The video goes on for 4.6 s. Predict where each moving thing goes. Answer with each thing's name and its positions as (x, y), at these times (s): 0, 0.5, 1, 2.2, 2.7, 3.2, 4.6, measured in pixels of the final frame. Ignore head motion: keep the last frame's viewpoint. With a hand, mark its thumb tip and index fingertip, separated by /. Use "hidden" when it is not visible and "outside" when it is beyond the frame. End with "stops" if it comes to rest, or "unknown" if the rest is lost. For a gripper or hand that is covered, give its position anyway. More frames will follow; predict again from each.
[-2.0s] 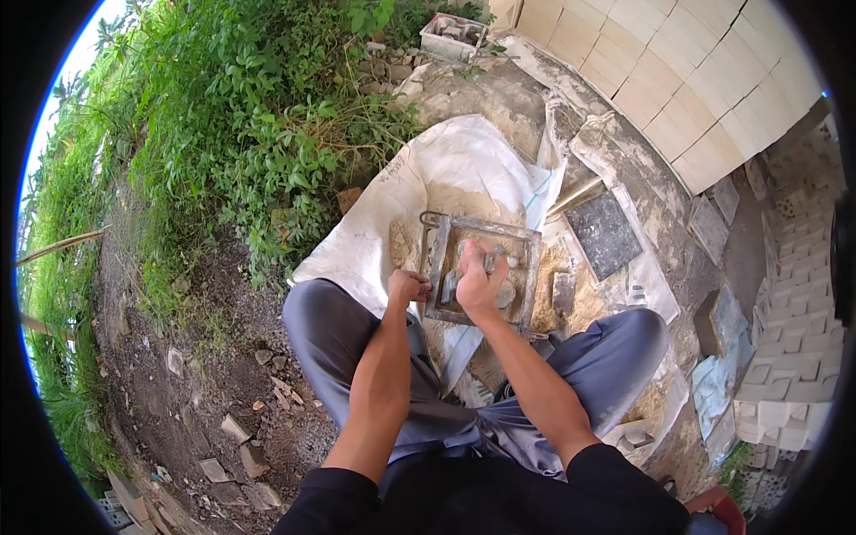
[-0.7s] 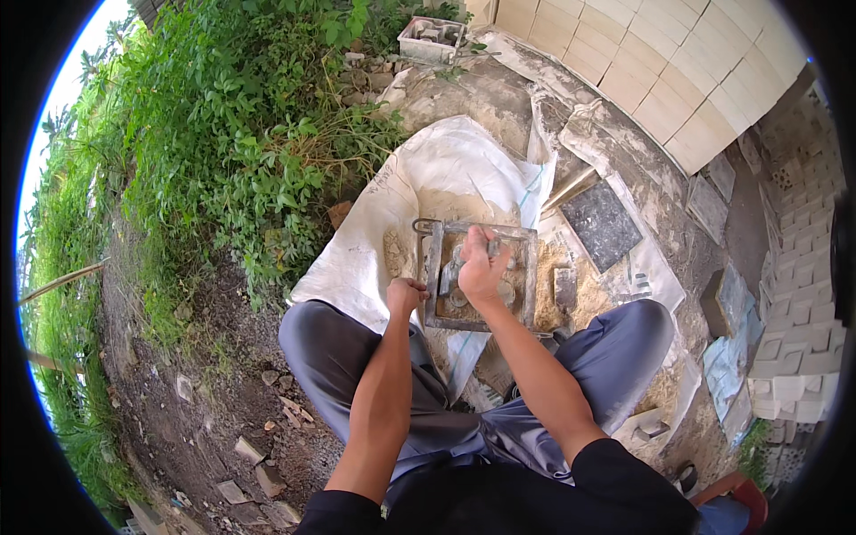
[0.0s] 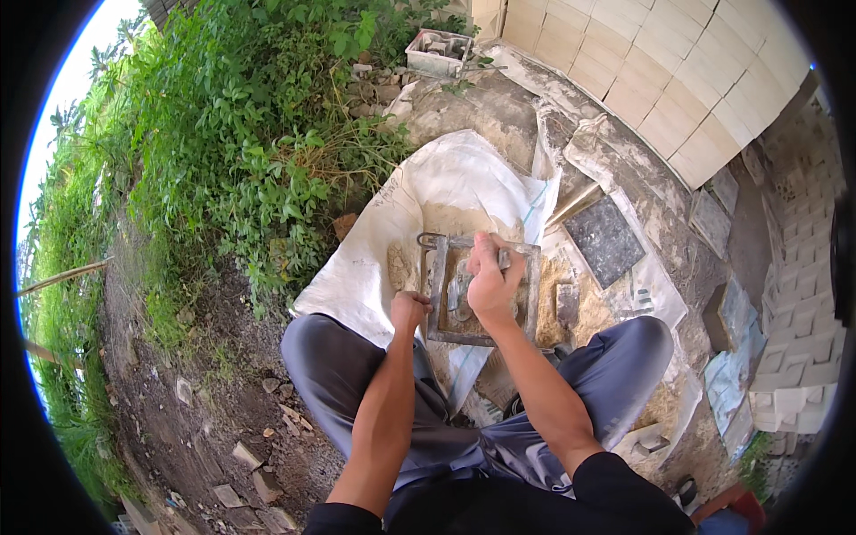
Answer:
metal tamping tool with flat head: (479, 274) (482, 282) (477, 288) (483, 242) (475, 226) (481, 230) (487, 224)
left hand: (430, 308)/(426, 301) (430, 308)/(426, 301) (430, 307)/(428, 303) (436, 290)/(439, 294) stops
right hand: (482, 236)/(481, 267) (492, 240)/(489, 270) (474, 254)/(471, 282) (505, 181)/(505, 210) (497, 178)/(495, 202) (495, 187)/(498, 211) (546, 177)/(518, 215)

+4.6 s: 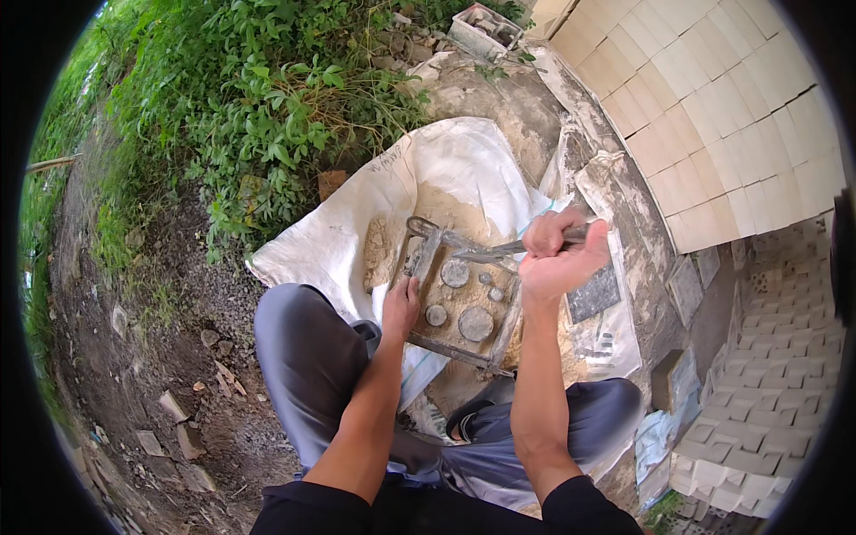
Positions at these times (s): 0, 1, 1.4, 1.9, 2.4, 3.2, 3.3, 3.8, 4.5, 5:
metal tamping tool with flat head: (515, 247) (507, 257) (548, 261) (562, 269) (567, 272) (550, 268) (553, 269) (537, 265) (541, 270) (544, 298)
right hand: (599, 224)/(549, 249) (559, 252)/(527, 267) (636, 258)/(584, 273) (635, 262)/(589, 280) (628, 263)/(581, 279) (609, 262)/(566, 276) (613, 260)/(568, 274) (601, 262)/(553, 274) (610, 259)/(569, 273) (607, 255)/(569, 287)

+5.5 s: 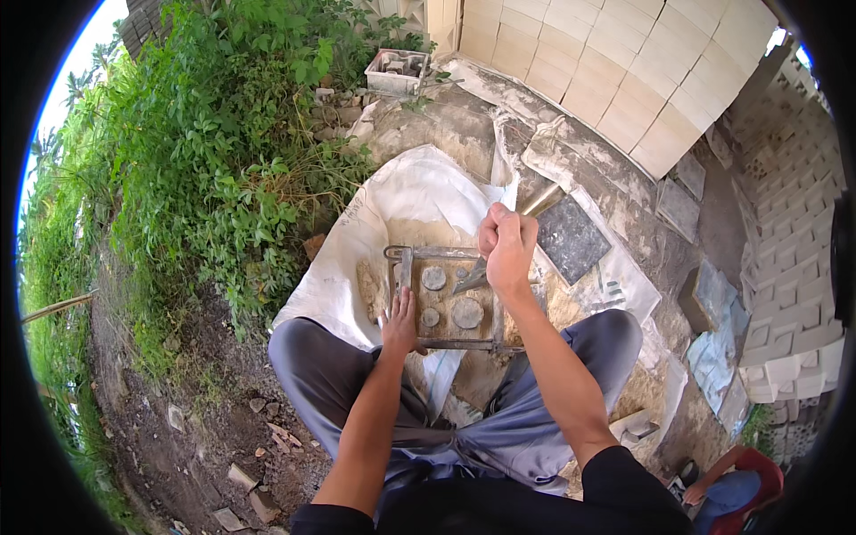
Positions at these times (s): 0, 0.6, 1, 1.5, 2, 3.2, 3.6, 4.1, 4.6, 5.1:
metal tamping tool with flat head: (481, 266) (479, 265) (475, 257) (456, 259) (458, 257) (459, 255) (476, 274) (500, 260) (511, 275) (494, 284)
right hand: (497, 204)/(494, 242) (490, 200)/(489, 244) (466, 226)/(466, 260) (441, 233)/(448, 261) (444, 234)/(451, 258) (445, 224)/(443, 251) (479, 210)/(474, 246) (524, 202)/(505, 240) (558, 225)/(538, 257) (517, 230)/(505, 263)

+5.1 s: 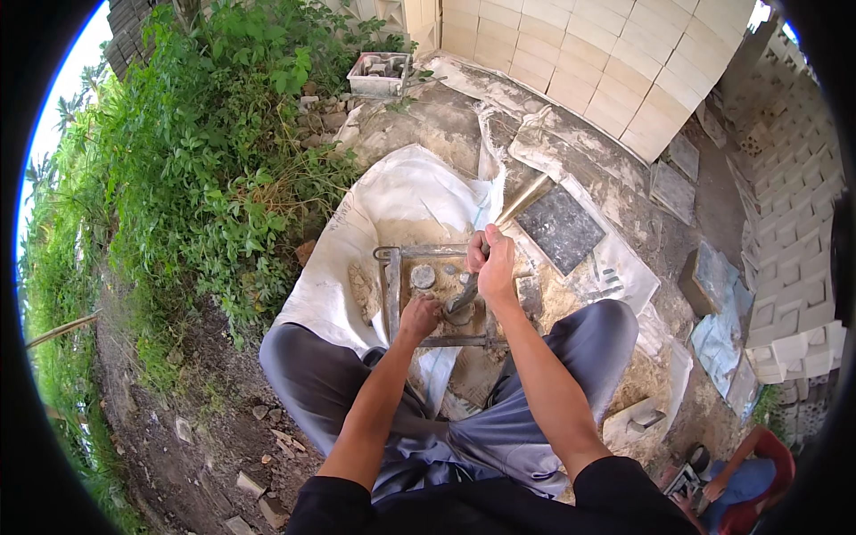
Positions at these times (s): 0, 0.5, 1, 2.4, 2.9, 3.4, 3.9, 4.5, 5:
metal tamping tool with flat head: (473, 280) (484, 270) (486, 270) (488, 270) (489, 270) (497, 268) (475, 266) (448, 273) (434, 285)
left hand: (436, 315)/(439, 307) (444, 291)/(438, 270) (443, 287)/(452, 265) (452, 275)/(436, 244) (453, 276)/(439, 245) (434, 304)/(445, 285) (394, 285)/(400, 265) (417, 279)/(421, 258) (396, 310)/(397, 304)
right hand: (493, 224)/(484, 258) (511, 216)/(496, 254) (512, 216)/(497, 252) (527, 220)/(509, 255) (535, 218)/(518, 253) (542, 217)/(524, 249) (513, 209)/(500, 247) (480, 231)/(470, 263) (459, 244)/(455, 273)

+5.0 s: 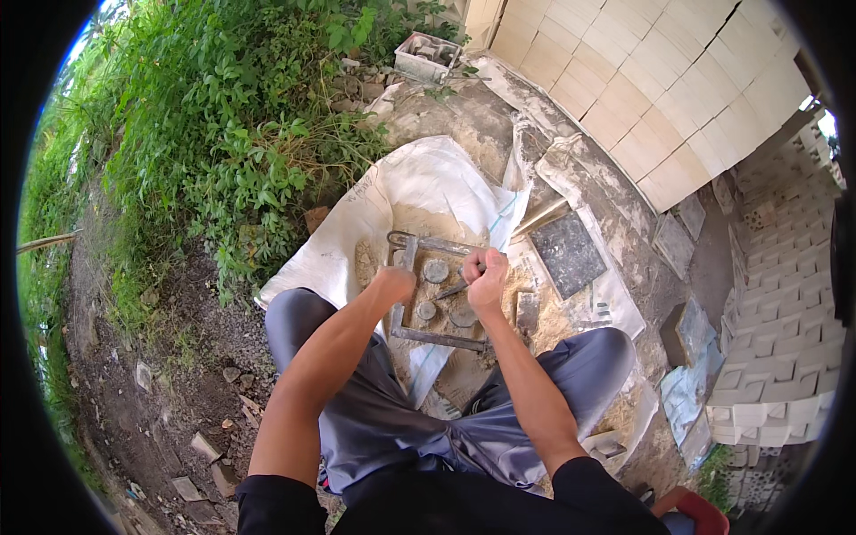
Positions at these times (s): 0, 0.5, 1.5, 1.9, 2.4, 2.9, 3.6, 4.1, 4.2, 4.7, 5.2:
metal tamping tool with flat head: (461, 285) (471, 284) (492, 275) (468, 282) (470, 283) (471, 291) (477, 289) (465, 281) (476, 282) (476, 282) (447, 266)
left hand: (401, 299)/(402, 292) (409, 289)/(412, 286) (412, 283)/(419, 274) (415, 284)/(422, 269) (417, 277)/(423, 265) (419, 275)/(424, 266) (418, 276)/(423, 270) (423, 274)/(430, 262) (421, 277)/(429, 265) (415, 293)/(413, 273) (395, 327)/(398, 271)
right hand: (498, 252)/(482, 278) (508, 244)/(491, 273) (542, 233)/(519, 271) (502, 245)/(481, 272) (509, 245)/(490, 275) (507, 250)/(489, 283) (497, 244)/(495, 273) (478, 249)/(473, 259) (498, 245)/(491, 253) (501, 253)/(497, 251) (457, 245)/(450, 249)

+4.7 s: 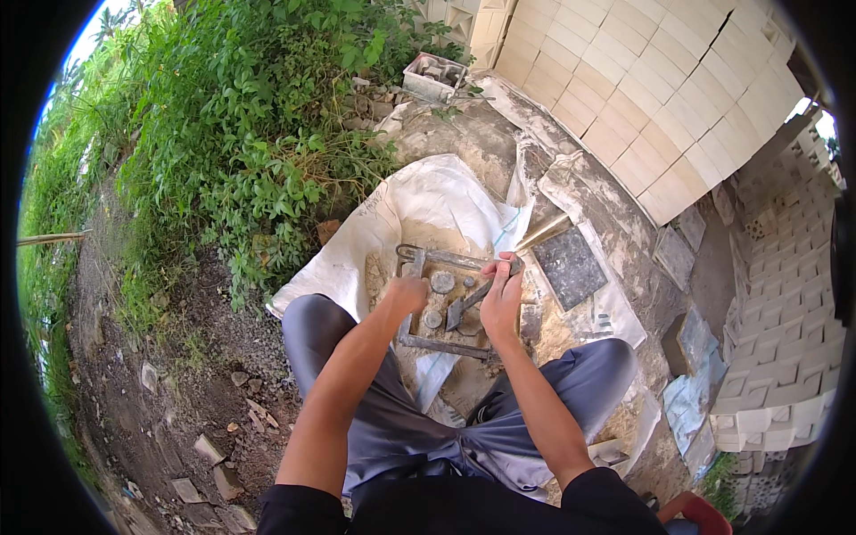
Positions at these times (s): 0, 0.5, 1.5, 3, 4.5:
metal tamping tool with flat head: (480, 292) (454, 275) (462, 267) (454, 270) (460, 265)
left hand: (422, 304)/(420, 285) (402, 337)/(405, 284) (402, 330)/(403, 280) stops
right hand: (504, 263)/(500, 262) (463, 256)/(456, 260) (474, 241)/(463, 247) (456, 256)/(451, 267) (458, 257)/(451, 261)

